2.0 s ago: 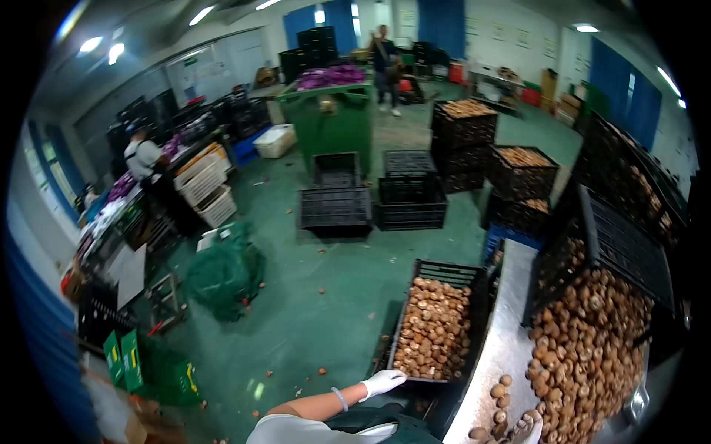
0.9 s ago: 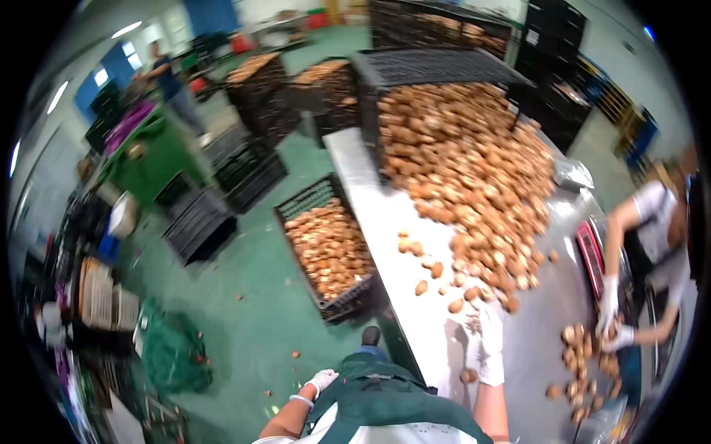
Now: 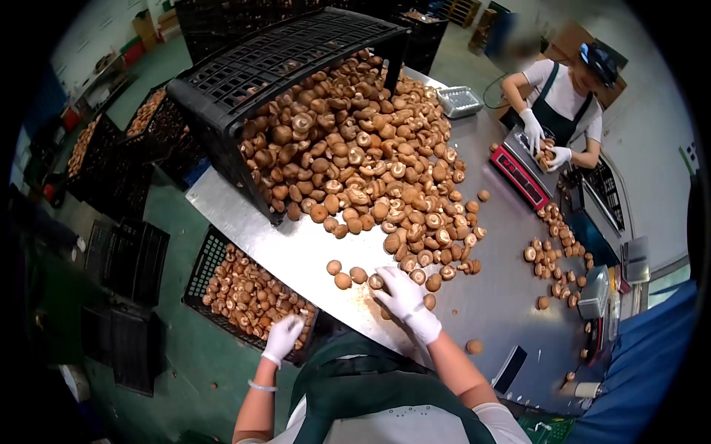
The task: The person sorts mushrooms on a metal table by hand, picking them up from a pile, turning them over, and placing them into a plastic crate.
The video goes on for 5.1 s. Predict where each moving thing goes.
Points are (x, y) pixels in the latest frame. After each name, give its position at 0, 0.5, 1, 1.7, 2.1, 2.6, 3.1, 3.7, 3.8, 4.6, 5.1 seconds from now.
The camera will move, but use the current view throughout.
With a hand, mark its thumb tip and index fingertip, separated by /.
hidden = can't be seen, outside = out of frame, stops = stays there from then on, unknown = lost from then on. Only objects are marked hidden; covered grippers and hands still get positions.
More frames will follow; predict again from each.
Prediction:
brown mushroom with pale underside: hidden hidden hidden hidden (322, 214) (322, 214) (322, 214) (322, 214) (322, 214) (307, 218) (306, 206)
brown mushroom with pale underside: hidden hidden hidden hidden hidden (364, 230) (399, 239) (403, 273) (402, 266) hidden hidden
left hand: (303, 324)/(301, 325) (330, 273)/(334, 258) (295, 241)/(289, 218) (344, 259)/(338, 235) (320, 253)/(310, 231) (323, 250)/(315, 233) (350, 249)/(351, 228) (258, 282)/(253, 275) (260, 280)/(251, 269) (304, 244)/(320, 245) (310, 242)/(326, 237)
right hand: (378, 291)/(379, 271) (361, 279)/(356, 261) (335, 221)/(344, 181) (370, 274)/(365, 249) (370, 295)/(360, 269) (358, 245)/(354, 234) (411, 231)/(398, 227) (404, 254)/(398, 255) (402, 244)/(394, 250) (352, 232)/(350, 217) (362, 227)/(358, 213)

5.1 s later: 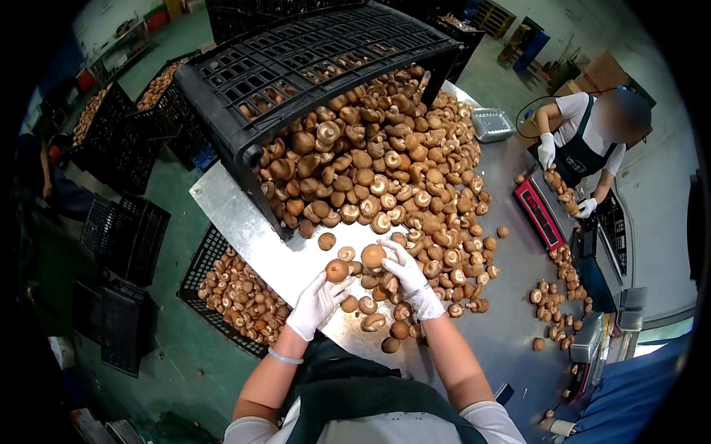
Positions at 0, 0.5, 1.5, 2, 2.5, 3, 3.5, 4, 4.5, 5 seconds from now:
round brown mushroom: (327, 241) (327, 241) (388, 259) (405, 312) (551, 300) hidden hidden hidden hidden hidden
brown mushroom with pale underside: (337, 270) (290, 306) hidden hidden hidden hidden hidden hidden hidden hidden
brown mushroom with pale underside: (347, 254) (347, 254) (354, 261) (365, 326) hidden hidden hidden hidden hidden hidden
large brown mushroom: (372, 322) (372, 322) (372, 322) (372, 322) (372, 322) (367, 320) (363, 318) (369, 328) (364, 335) hidden
light brown mushroom: (373, 256) (372, 275) (412, 261) (405, 334) (551, 301) hidden hidden hidden hidden hidden
left hand: (323, 271)/(341, 266) (274, 302)/(279, 291) (345, 268)/(357, 255) (380, 310)/(380, 296) (316, 316)/(305, 302) (386, 334)/(382, 315) (350, 315)/(365, 307) (356, 324)/(371, 318) (332, 343)/(326, 322) (289, 325)/(281, 310)
right hand: (381, 262)/(378, 243) (359, 285)/(366, 263) (434, 255)/(397, 245) (420, 319)/(394, 300) (558, 306)/(547, 298) (394, 310)/(397, 284) (394, 306)/(392, 292) (413, 312)/(402, 293) (374, 323)/(365, 301) (433, 282)/(437, 271)

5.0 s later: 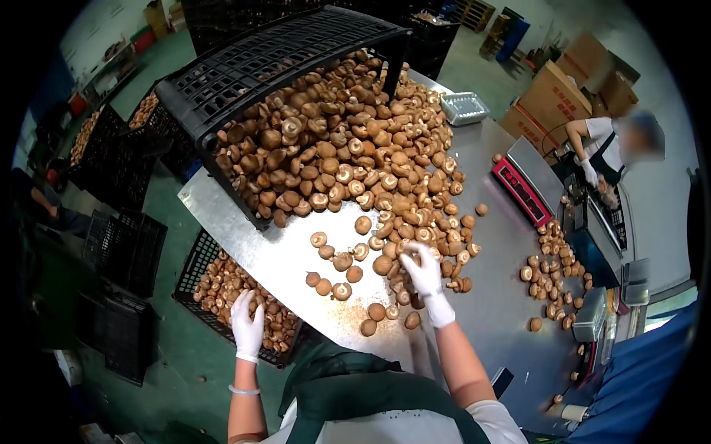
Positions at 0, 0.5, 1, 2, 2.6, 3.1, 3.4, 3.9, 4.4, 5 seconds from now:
round brown mushroom: (377, 312) (377, 312) (377, 312) (377, 312) (372, 292) (336, 298) (337, 293) (338, 288) (482, 273) hidden
round brown mushroom: (354, 274) (354, 274) (354, 274) (354, 274) (354, 274) (374, 273) (380, 262) (358, 297) (480, 274) hidden
left hand: (264, 307)/(256, 293) (355, 317)/(353, 293) (355, 316)/(355, 293) (362, 313)/(362, 294) (352, 286)/(370, 291) (325, 296)/(334, 286) (328, 292)/(334, 281) (339, 285)/(339, 267) (293, 285)/(291, 274) (314, 286)/(309, 272)
right hand: (401, 258)/(404, 246) (377, 309)/(383, 285) (390, 265)/(388, 254) (466, 283)/(461, 277) (411, 287)/(403, 284) (377, 280)/(382, 262) (381, 268)/(381, 257) (362, 288)/(343, 278) (505, 271)/(488, 262) (339, 270)/(346, 244)

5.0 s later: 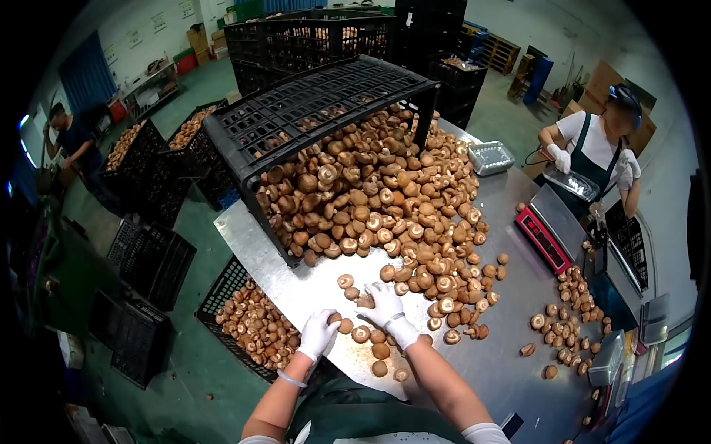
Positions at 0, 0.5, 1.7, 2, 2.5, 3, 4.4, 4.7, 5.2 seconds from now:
left hand: (337, 323)/(334, 310) (320, 323)/(325, 323) (386, 296)/(383, 278) (381, 303)/(381, 293) (378, 305)/(377, 299) (375, 304)/(376, 297) (356, 254)/(355, 239) (402, 225)/(401, 206) (422, 238)/(415, 208)
right hand: (361, 311)/(371, 287) (481, 310)/(459, 313) (417, 278)/(429, 258) (391, 320)/(397, 303) (391, 327)/(398, 313) (393, 326)/(392, 322) (440, 279)/(445, 265) (435, 207)/(442, 195) (429, 212)/(427, 208)

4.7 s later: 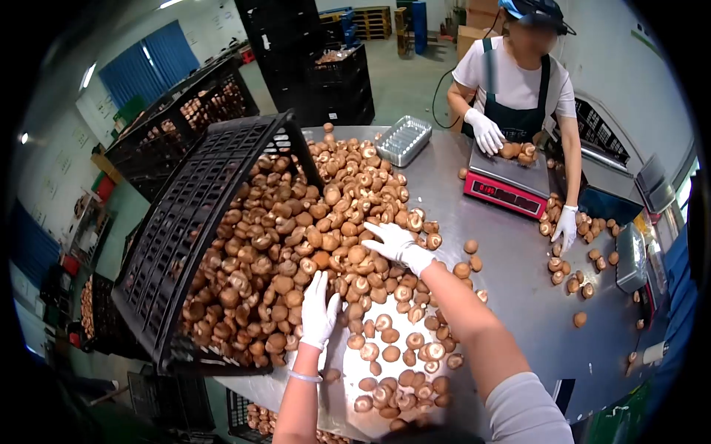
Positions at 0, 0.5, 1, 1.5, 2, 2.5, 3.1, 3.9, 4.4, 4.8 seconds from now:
left hand: (335, 295)/(323, 275) (366, 290)/(342, 263) (361, 350)/(352, 329) (312, 364)/(304, 354) (318, 366)/(306, 356) (355, 366)/(353, 355) (271, 427)/(262, 421) (353, 386)/(339, 370) (339, 384)/(339, 375) (351, 398)/(343, 384)
right hand: (363, 247)/(366, 225) (361, 255)/(357, 248) (375, 314)/(372, 310) (452, 263)/(462, 242) (463, 273)/(465, 267) (398, 364)/(383, 343) (387, 380)/(365, 369) (381, 363)/(374, 339) (398, 374)/(373, 373) (420, 363)/(398, 367)

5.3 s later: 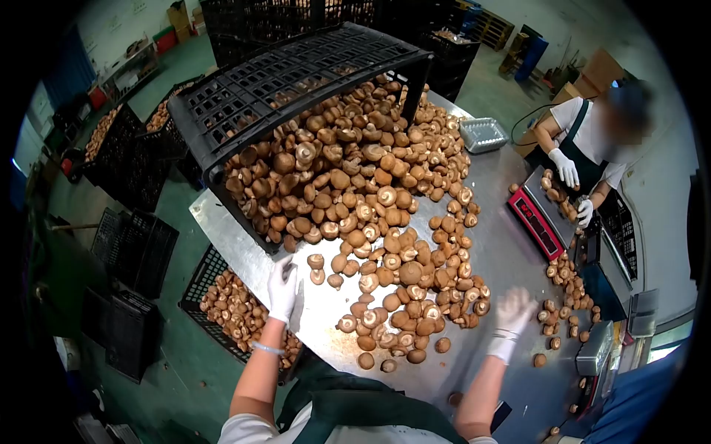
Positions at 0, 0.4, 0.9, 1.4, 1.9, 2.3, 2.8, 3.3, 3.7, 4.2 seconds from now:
small mushroom with white stem: (315, 261) (309, 262) (311, 270) (314, 279) (318, 284) (298, 290) (330, 299) (392, 353) (407, 365) (419, 341)
small mushroom with white stem: (318, 276) (318, 276) (318, 268) (318, 260) (321, 266) (298, 271) (327, 287) (389, 369) (403, 377) (416, 350)
left hand: (297, 269)/(293, 257) (298, 256)/(307, 256) (342, 266)/(337, 250) (305, 259)/(319, 251) (307, 264)/(316, 256) (281, 273)/(298, 264) (312, 292)/(321, 279) (390, 350)/(394, 335) (407, 361)/(414, 345) (430, 337)/(432, 313)
right hand: (532, 299)/(516, 288) (373, 287)/(372, 278) (385, 245)/(389, 230) (353, 244)/(359, 227) (354, 253)/(357, 246) (334, 246)/(335, 237) (342, 296)/(337, 282) (398, 345)/(384, 331) (414, 353)/(397, 344) (438, 342)/(423, 339)

